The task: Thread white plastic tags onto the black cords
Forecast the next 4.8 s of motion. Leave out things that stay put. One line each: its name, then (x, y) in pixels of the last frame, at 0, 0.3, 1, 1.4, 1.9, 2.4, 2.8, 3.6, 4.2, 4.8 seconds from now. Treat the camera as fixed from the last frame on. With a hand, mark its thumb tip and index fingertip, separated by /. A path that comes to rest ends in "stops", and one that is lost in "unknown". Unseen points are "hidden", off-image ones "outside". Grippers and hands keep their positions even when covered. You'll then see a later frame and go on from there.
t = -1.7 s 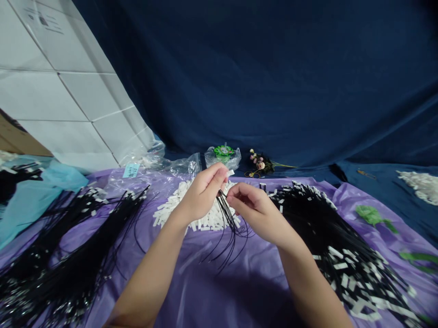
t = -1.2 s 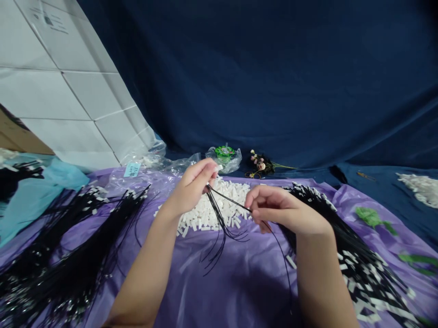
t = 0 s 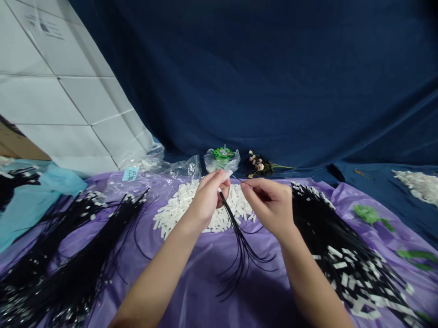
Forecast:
small bunch of black cords with white tags: (235, 225) (236, 226) (237, 230) (234, 232) (231, 233) (233, 216) (232, 216) (230, 214) (235, 222) (237, 224)
left hand: (227, 170)/(226, 186) (228, 170)/(228, 187) (240, 176)/(238, 195) (238, 179)/(237, 198) (244, 182)/(236, 201) (221, 170)/(222, 181) (220, 168)/(221, 181) (222, 169)/(222, 184) (235, 174)/(235, 190) (240, 179)/(234, 199)
right hand: (243, 188)/(241, 191) (247, 186)/(246, 194) (256, 183)/(252, 189) (254, 188)/(248, 189) (250, 190)/(246, 192) (235, 202)/(234, 203) (236, 200)/(234, 202) (332, 154)/(320, 160) (253, 185)/(253, 184) (249, 187)/(248, 190)

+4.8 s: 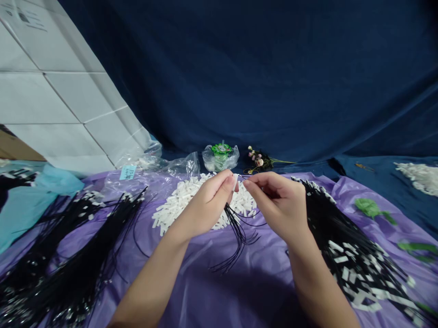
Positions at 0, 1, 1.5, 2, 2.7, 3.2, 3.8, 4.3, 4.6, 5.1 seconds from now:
small bunch of black cords with white tags: (234, 222) (236, 225) (236, 230) (233, 222) (224, 208) (222, 207) (225, 207) (232, 215) (232, 219) (231, 222)
left hand: (237, 176)/(231, 197) (239, 180)/(233, 199) (242, 180)/(236, 201) (232, 170)/(231, 189) (211, 161)/(212, 172) (209, 161)/(210, 172) (214, 162)/(217, 177) (232, 169)/(231, 188) (234, 173)/(231, 192) (234, 174)/(233, 193)
right hand: (247, 184)/(246, 187) (254, 185)/(251, 189) (253, 187)/(249, 188) (253, 184)/(253, 173) (230, 209)/(226, 213) (246, 193)/(246, 194) (406, 170)/(380, 175) (249, 184)/(244, 182) (252, 184)/(251, 186) (253, 183)/(249, 187)

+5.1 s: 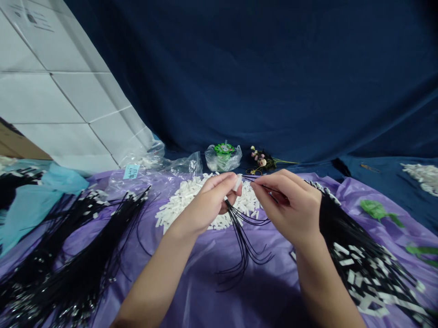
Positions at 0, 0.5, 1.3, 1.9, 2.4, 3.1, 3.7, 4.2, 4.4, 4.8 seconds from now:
small bunch of black cords with white tags: (237, 223) (239, 226) (233, 209) (235, 208) (234, 212) (234, 209) (242, 218) stops
left hand: (239, 175)/(238, 193) (243, 177)/(240, 198) (222, 166)/(222, 178) (226, 169)/(224, 181) (230, 173)/(227, 185) (228, 172)/(226, 184) (241, 174)/(235, 191) (241, 177)/(235, 199) (242, 179)/(233, 201) (245, 183)/(237, 202)
right hand: (259, 184)/(255, 187) (257, 186)/(251, 186) (235, 201)/(231, 202) (232, 197)/(230, 204) (235, 196)/(237, 204) (384, 144)/(370, 150) (252, 185)/(249, 188) (252, 190)/(263, 190) (252, 190)/(265, 191) (259, 185)/(273, 192)

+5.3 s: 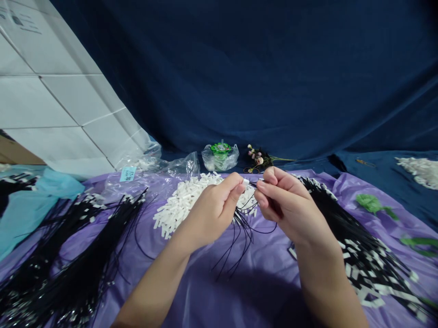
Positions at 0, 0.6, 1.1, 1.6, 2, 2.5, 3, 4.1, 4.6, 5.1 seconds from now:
small bunch of black cords with white tags: (242, 220) (244, 218) (231, 197) (228, 196) (227, 195) (227, 197) (225, 198) (233, 212) (232, 214) (235, 217)
left hand: (243, 185)/(235, 202) (244, 180)/(240, 197) (210, 163)/(213, 171) (213, 163)/(218, 172) (213, 164)/(218, 172) (211, 161)/(212, 171) (206, 160)/(210, 169) (230, 170)/(229, 188) (230, 171)/(231, 192) (239, 175)/(237, 194)
right hand: (257, 182)/(273, 186) (257, 181)/(271, 185) (248, 211)/(246, 212) (229, 206)/(228, 211) (226, 204)/(230, 200) (243, 196)/(243, 192) (330, 243)/(306, 235) (254, 180)/(254, 187) (257, 184)/(251, 186) (255, 184)/(247, 184)

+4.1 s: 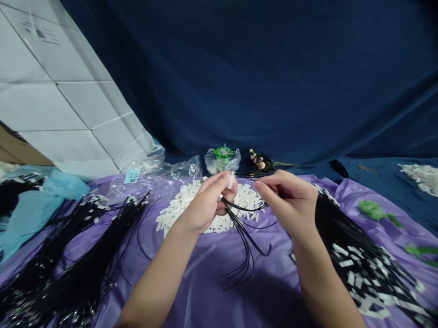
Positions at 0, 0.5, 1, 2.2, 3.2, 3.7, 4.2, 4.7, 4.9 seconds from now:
small bunch of black cords with white tags: (237, 215) (236, 217) (239, 219) (233, 204) (238, 211) (239, 212) (248, 222) (262, 227) (265, 219)
left hand: (234, 174)/(233, 191) (235, 175)/(235, 195) (243, 179)/(240, 198) (223, 167)/(224, 180) (235, 171)/(238, 187) (237, 174)/(239, 191) (244, 178)/(239, 201) (262, 176)/(251, 201) (258, 167)/(254, 189)
right hand: (258, 184)/(257, 191) (260, 188)/(255, 189) (259, 188)/(251, 188) (268, 175)/(265, 176) (254, 182)/(252, 186) (258, 182)/(254, 187) (259, 186)/(254, 187) (272, 182)/(263, 186) (278, 184)/(278, 173)

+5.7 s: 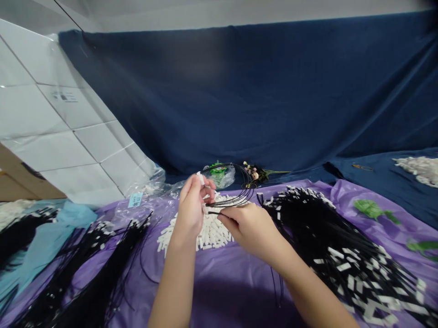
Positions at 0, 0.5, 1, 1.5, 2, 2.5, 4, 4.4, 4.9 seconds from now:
small bunch of black cords with white tags: (229, 200) (223, 206) (225, 209) (220, 209) (228, 212) (232, 223) (232, 228) (231, 221) (222, 205)
left hand: (202, 172)/(206, 185) (200, 173)/(202, 185) (209, 175)/(217, 183) (196, 172)/(200, 179) (210, 175)/(210, 186) (223, 181)/(224, 189) (229, 185)/(228, 196) (218, 178)/(219, 185) (201, 176)/(202, 181)
right hand: (221, 216)/(222, 223) (223, 218)/(223, 227) (227, 216)/(225, 217) (269, 225)/(265, 229) (308, 204)/(283, 194) (239, 195)/(234, 195) (236, 199)/(232, 202) (244, 193)/(241, 188) (227, 216)/(228, 217)

